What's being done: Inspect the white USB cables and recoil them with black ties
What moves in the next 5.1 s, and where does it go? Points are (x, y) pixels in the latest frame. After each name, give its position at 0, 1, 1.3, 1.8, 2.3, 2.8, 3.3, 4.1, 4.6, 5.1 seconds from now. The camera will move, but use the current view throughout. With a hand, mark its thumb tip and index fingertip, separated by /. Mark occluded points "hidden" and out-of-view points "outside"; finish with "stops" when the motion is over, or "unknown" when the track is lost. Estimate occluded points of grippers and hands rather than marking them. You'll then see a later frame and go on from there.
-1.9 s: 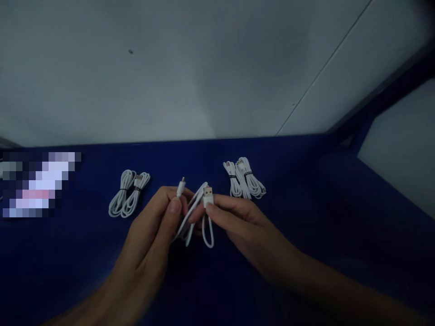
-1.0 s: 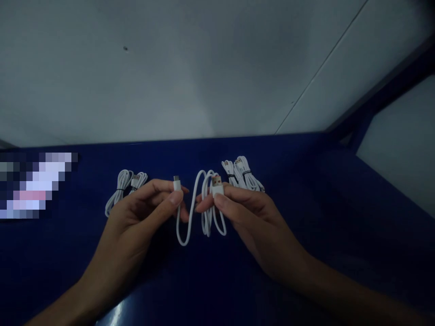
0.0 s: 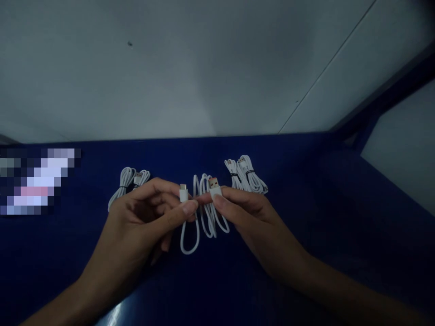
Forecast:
loosely coiled white USB cable: (204, 211) (209, 219) (208, 217) stops
left hand: (199, 212)/(186, 205) (209, 215)/(207, 203) (209, 211)/(205, 205) (206, 212)/(202, 206) (206, 212)/(201, 203) (203, 216)/(200, 202) (205, 215)/(202, 204) (204, 213)/(202, 201) (203, 211)/(200, 203) (204, 215)/(201, 203)
right hand: (209, 194)/(189, 199) (205, 204)/(202, 238) (206, 196)/(202, 235) (205, 199)/(195, 224) (204, 200)/(187, 209) (204, 199)/(185, 207) (204, 199)/(185, 209) (205, 197)/(185, 207) (205, 195)/(184, 209) (203, 196)/(184, 211)

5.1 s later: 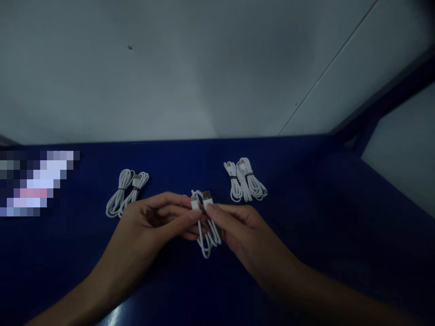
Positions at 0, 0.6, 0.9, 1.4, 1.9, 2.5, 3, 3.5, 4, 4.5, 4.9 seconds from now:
left hand: (204, 220)/(200, 207) (204, 217)/(201, 205) (205, 219)/(201, 207) (205, 215)/(202, 206) (205, 218)/(202, 207) (203, 220)/(202, 206) (204, 216)/(202, 209) (201, 218)/(201, 209) (201, 210)/(196, 215) (197, 210)/(195, 213) (195, 199)/(202, 197)
right hand: (202, 200)/(183, 215) (203, 202)/(184, 215) (204, 203)/(184, 221) (206, 202)/(191, 233) (207, 200)/(197, 236) (204, 202)/(198, 238) (204, 200)/(198, 239) (204, 200)/(196, 238) (201, 202)/(189, 227) unknown

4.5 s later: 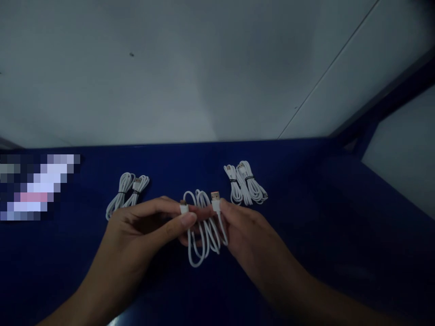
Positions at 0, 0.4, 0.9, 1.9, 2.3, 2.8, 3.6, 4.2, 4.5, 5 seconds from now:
left hand: (193, 216)/(192, 219) (192, 204)/(199, 203) (192, 209)/(200, 202) (194, 213)/(203, 204) (195, 213)/(206, 208) stops

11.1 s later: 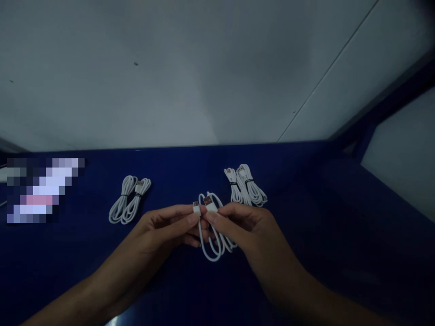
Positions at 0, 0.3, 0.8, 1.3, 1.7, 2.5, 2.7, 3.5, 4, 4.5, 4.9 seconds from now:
loosely coiled white USB cable: (213, 226) (214, 229) (215, 228) (215, 228) (215, 228) (216, 228) (215, 228) (210, 237) (205, 238) (209, 231) (211, 230)
left hand: (199, 215)/(213, 212) (202, 217)/(216, 214) (201, 218)/(214, 215) (202, 217)/(217, 216) (203, 220)/(216, 215) (202, 221)/(217, 217) (203, 222)/(217, 219) (205, 226)/(205, 235) (201, 220)/(196, 232) (200, 209)/(200, 236) (204, 213)/(199, 243)
right hand: (202, 212)/(204, 231) (203, 214)/(206, 233) (207, 215)/(214, 237) (207, 214)/(216, 238) (211, 210)/(223, 235) (207, 211)/(220, 237) (204, 212)/(215, 239) (211, 211)/(211, 258) (208, 213)/(198, 247) (216, 204)/(212, 242) (217, 205)/(212, 245)

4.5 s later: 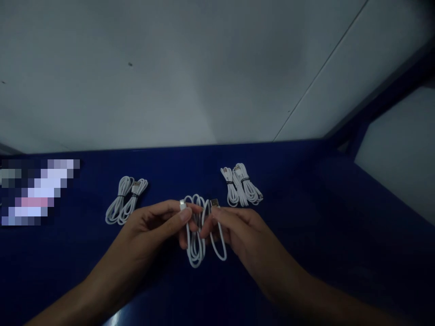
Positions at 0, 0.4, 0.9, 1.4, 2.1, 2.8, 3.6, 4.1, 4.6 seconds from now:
left hand: (193, 208)/(193, 234) (197, 211)/(193, 240) (190, 208)/(196, 237) (192, 207)/(195, 225) (195, 216)/(197, 232) (193, 213)/(195, 240) (197, 211)/(199, 244) (193, 209)/(200, 230) (183, 201)/(194, 206)
right hand: (208, 203)/(204, 239) (209, 203)/(204, 242) (208, 202)/(202, 240) (209, 208)/(197, 236) (205, 212)/(198, 243) (205, 208)/(199, 247) (207, 206)/(205, 249) (207, 206)/(206, 244) (212, 205)/(209, 233)

